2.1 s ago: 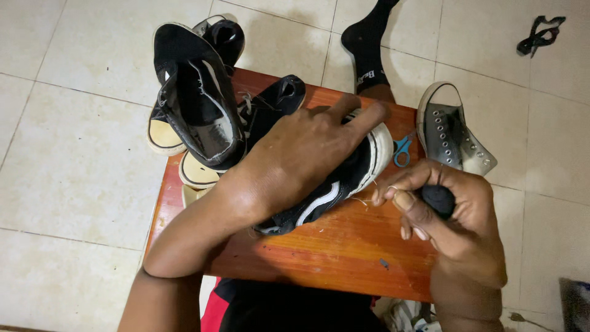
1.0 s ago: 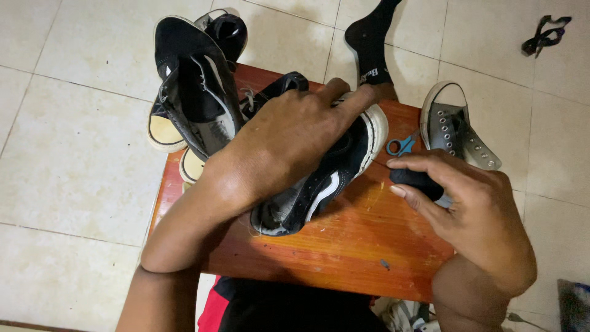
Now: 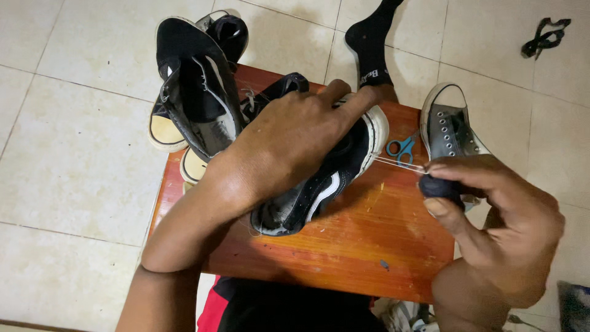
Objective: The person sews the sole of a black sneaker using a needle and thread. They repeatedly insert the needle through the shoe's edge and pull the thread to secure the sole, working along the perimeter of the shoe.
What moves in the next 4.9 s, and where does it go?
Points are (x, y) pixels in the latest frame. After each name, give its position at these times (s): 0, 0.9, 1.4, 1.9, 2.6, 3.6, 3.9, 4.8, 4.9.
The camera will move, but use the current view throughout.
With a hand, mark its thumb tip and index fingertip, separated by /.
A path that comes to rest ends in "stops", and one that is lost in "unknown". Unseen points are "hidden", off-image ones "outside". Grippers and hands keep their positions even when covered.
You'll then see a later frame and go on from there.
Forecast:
black-handled sewing awl: (439, 186) (417, 186) (415, 176) (409, 186) (408, 184) (410, 179) (405, 191) (409, 176) (409, 175)
white sewing thread: (398, 163) (369, 168) (376, 154) (375, 163) (380, 160) (375, 155) (375, 170) (369, 159) (370, 158)
left hand: (322, 136)/(382, 89) (317, 135)/(383, 87) (319, 125)/(373, 87) (322, 130)/(380, 87) (321, 123)/(373, 86) (335, 126)/(376, 90) (321, 125)/(376, 86) (324, 127)/(376, 88) (332, 126)/(374, 90)
right hand: (429, 197)/(438, 172) (364, 171)/(385, 171) (376, 154)/(382, 152) (381, 158)/(381, 156) (404, 173)/(398, 170) (369, 155)/(378, 159) (380, 198)/(387, 194) (360, 161)/(377, 161) (363, 160)/(377, 160)

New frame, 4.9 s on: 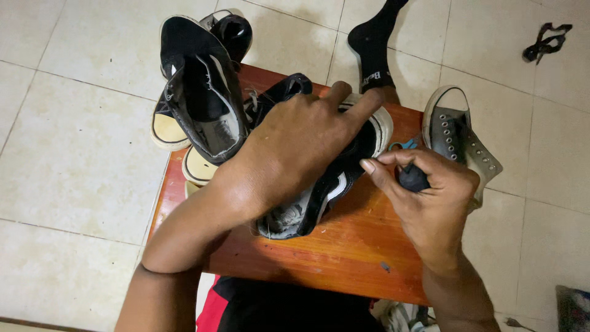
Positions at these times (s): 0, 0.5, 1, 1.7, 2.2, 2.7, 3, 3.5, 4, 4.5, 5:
black-handled sewing awl: (412, 177) (413, 206) (428, 170) (436, 172) (435, 183) (432, 170) (431, 174) (433, 176) (423, 178) (413, 176) (407, 181)
white sewing thread: (373, 160) (376, 186) hidden hidden hidden hidden hidden hidden hidden (369, 159) (372, 165)
left hand: (336, 127)/(379, 91) (330, 143)/(376, 86) (348, 145)/(391, 96) (286, 214)/(289, 207) (302, 195)/(311, 181) (304, 206)/(301, 200) (305, 202)/(280, 220) (294, 189)/(280, 194) (335, 157)/(405, 112) (331, 146)/(374, 100) (327, 133)/(387, 95)
right hand: (366, 161)/(381, 161) (399, 218)/(407, 203) (380, 162)/(410, 108) (385, 162)/(409, 116) (377, 189)/(410, 127) (374, 188)/(406, 114) (374, 190)/(404, 119) (375, 192)/(405, 122) (366, 189)/(409, 133) (362, 163)/(378, 156) (373, 171)/(384, 178)

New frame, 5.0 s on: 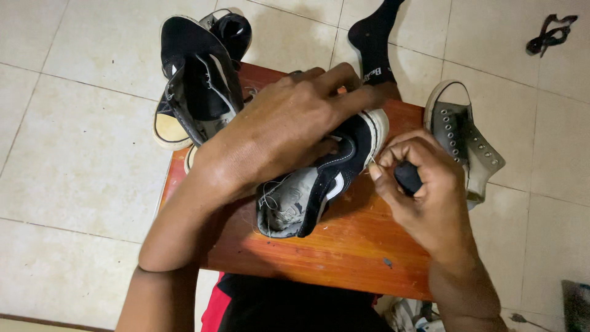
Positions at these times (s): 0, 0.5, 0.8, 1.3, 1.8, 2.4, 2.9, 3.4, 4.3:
black-handled sewing awl: (407, 177) (424, 184) (421, 183) (424, 184) (437, 151) (395, 171) (394, 171) (427, 208) (398, 170)
white sewing thread: (372, 161) (380, 164) (373, 172) (361, 179) (388, 147) (373, 151) (361, 153) (376, 170) (360, 155)
left hand: (327, 129)/(386, 91) (334, 132)/(383, 92) (333, 133)/(379, 102) (347, 130)/(383, 99) (336, 148)/(383, 93) (334, 127)/(382, 88) (337, 122)/(383, 89) (324, 116)/(377, 84) (338, 123)/(375, 89)
right hand: (373, 167)/(384, 174) (383, 174)/(380, 153) (382, 175)/(376, 174) (393, 176)/(387, 176) (437, 153)/(422, 136) (377, 185)/(378, 157) (373, 181)/(376, 156) (404, 212)/(409, 192) (348, 153)/(369, 157)

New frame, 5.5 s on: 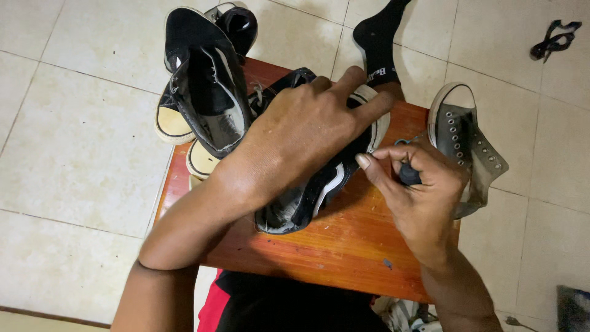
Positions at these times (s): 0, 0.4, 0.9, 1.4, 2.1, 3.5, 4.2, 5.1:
black sneaker with white stripe and sole: (325, 170) (321, 166) (324, 167) (324, 170) (333, 172) (339, 162) (338, 164) (324, 164)
black-handled sewing awl: (409, 172) (412, 193) (414, 174) (403, 177) (410, 167) (417, 170) (417, 175) (411, 176)
white sewing thread: (370, 155) (373, 168) (367, 156) (370, 162) hidden (305, 171) (300, 176) (365, 163)
left hand: (345, 126)/(384, 93) (349, 129)/(384, 79) (335, 116)/(383, 86) (340, 123)/(378, 97) (348, 125)/(394, 93) (284, 177)/(280, 175) (279, 167)/(269, 161) (332, 133)/(382, 94)
right hand: (362, 157)/(376, 158) (390, 196)/(400, 185) (363, 158)/(377, 155) (369, 180)/(377, 179) (359, 176)/(402, 106) (358, 184)/(398, 108) (361, 188)/(400, 111) (363, 166)/(374, 158)

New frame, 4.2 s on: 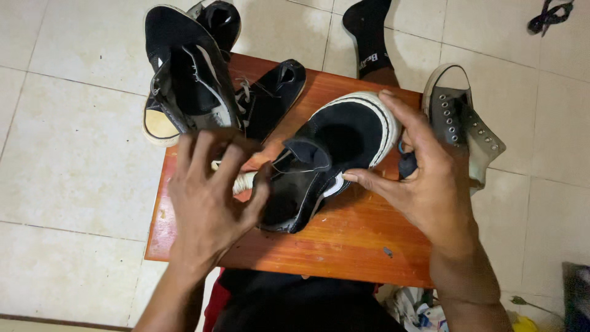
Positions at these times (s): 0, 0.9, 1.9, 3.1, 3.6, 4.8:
black sneaker with white stripe and sole: (327, 157) (312, 159) (310, 158) (311, 158) (308, 156) (306, 156)
black-handled sewing awl: (407, 163) (402, 165) (390, 158) (420, 162) (441, 142) (386, 156)
white sewing thread: (290, 172) (355, 155) (356, 143) (366, 149) (373, 130) (346, 175)
left hand: (267, 164)/(256, 159) (318, 126)/(365, 82) (317, 109)/(360, 73) (323, 105)/(368, 74) (313, 105)/(366, 66) (310, 101)/(353, 73)
right hand: (352, 180)/(387, 98) (352, 158)/(363, 148) (354, 148)/(363, 151) (390, 156)/(382, 155) (409, 116)/(420, 100) (369, 169)/(364, 146)

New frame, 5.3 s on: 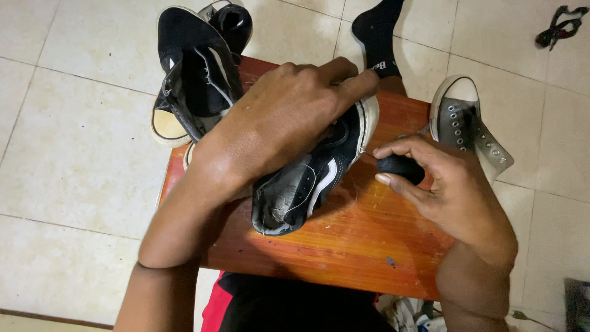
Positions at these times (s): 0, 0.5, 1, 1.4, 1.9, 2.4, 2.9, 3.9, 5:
black sneaker with white stripe and sole: (316, 164) (316, 164) (317, 163) (317, 163) (318, 165) (316, 164) (317, 165) (319, 165) (332, 162)
black-handled sewing awl: (398, 167) (408, 185) (450, 184) (430, 181) (400, 166) (424, 180) (407, 171) (433, 172) (411, 170)
white sewing thread: (363, 153) (372, 161) (381, 164) (382, 162) (362, 156) (373, 159) (357, 171) (357, 194) (300, 195)
left hand: (324, 110)/(372, 83) (320, 108)/(365, 84) (322, 107)/(365, 81) (334, 120)/(366, 84) (340, 125)/(382, 78) (320, 108)/(366, 80) (326, 113)/(378, 80) (333, 120)/(379, 82) (294, 182)/(291, 180)
right hand: (379, 182)/(375, 157) (393, 201)/(396, 175) (438, 186)/(431, 162) (402, 177)/(416, 161) (349, 158)/(369, 158) (398, 188)/(412, 168) (356, 163)/(367, 159) (378, 186)/(392, 133) (357, 183)/(397, 100)

